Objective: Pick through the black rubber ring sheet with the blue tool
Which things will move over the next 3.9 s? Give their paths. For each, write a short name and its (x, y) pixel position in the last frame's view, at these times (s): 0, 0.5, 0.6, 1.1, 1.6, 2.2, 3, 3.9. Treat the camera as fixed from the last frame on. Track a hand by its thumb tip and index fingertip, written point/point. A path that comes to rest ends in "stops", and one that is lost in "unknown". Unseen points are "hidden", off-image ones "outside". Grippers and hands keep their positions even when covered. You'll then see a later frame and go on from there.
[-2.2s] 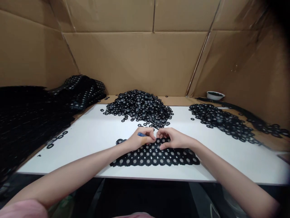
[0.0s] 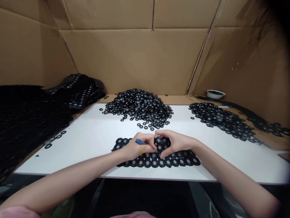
blue pen-shaped tool: (141, 143) (141, 146) (141, 146) (144, 147) (143, 147) (142, 149) (145, 153) (141, 146)
left hand: (155, 150)/(152, 151) (156, 152)/(153, 155) (156, 153)/(153, 155) (157, 157)/(153, 160) (158, 154)/(155, 157) (158, 159)/(154, 159) (159, 167)/(157, 169) (157, 158)/(151, 157)
right hand: (161, 159)/(158, 144) (162, 160)/(159, 145) (162, 161)/(159, 145) (163, 162)/(158, 145) (164, 163)/(160, 144) (165, 166)/(153, 140) (166, 169)/(152, 144) (166, 164)/(158, 143)

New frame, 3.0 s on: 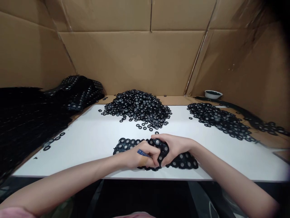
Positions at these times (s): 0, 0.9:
blue pen-shaped tool: (144, 154) (139, 147)
left hand: (158, 167)/(155, 169) (155, 158)/(150, 158)

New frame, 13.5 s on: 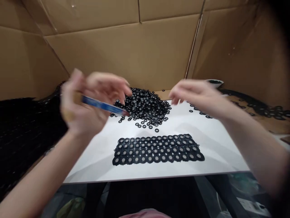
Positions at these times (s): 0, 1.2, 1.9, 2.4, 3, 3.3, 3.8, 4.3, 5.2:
black rubber ring sheet: (157, 150) (158, 147) (158, 146) (156, 145) (157, 145) (156, 146) (157, 144) (158, 144) (158, 146)
right hand: (177, 97)/(172, 102) (167, 141)/(160, 131) (162, 135)/(159, 133) (160, 135)/(159, 133) (157, 133)/(156, 133) (157, 135)/(157, 133) (168, 151)/(152, 132) (167, 151)/(149, 132) (161, 141)/(154, 133)

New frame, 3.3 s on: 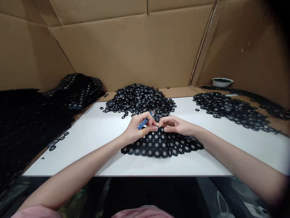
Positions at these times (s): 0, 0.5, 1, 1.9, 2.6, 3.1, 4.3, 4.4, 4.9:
left hand: (158, 128)/(150, 126) (157, 127)/(150, 126) (157, 126)/(150, 125) (158, 128)/(151, 127) (152, 117)/(154, 130) (156, 122)/(155, 132) (157, 126)/(157, 125) stops
right hand: (162, 131)/(162, 130) (172, 149)/(156, 129) (172, 149)/(153, 128) (166, 139)/(158, 130) (159, 133)/(160, 131) (160, 133)/(162, 131) (160, 132)/(162, 131) (159, 133)/(161, 131) (159, 139)/(160, 132)

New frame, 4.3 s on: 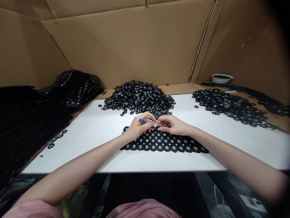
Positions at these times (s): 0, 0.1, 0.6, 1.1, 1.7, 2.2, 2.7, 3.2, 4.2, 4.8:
blue pen-shaped tool: (145, 123) (145, 123) (145, 123) (143, 124) (144, 127) (144, 127) (142, 128) (143, 129) (147, 126) (144, 133)
left hand: (155, 123)/(155, 122) (155, 123)/(155, 122) (154, 123)/(154, 123) (153, 125)/(150, 126) (153, 128)/(152, 133) (153, 128)/(153, 131) (153, 129)/(151, 131) (153, 130)/(152, 135) (155, 132)/(156, 135) (154, 134)/(153, 139)
right hand: (158, 129)/(160, 128) (158, 129)/(160, 128) (158, 136)/(159, 129) (158, 136)/(158, 131) (158, 130)/(161, 131) (157, 129)/(160, 130) (159, 139)/(160, 130) stops

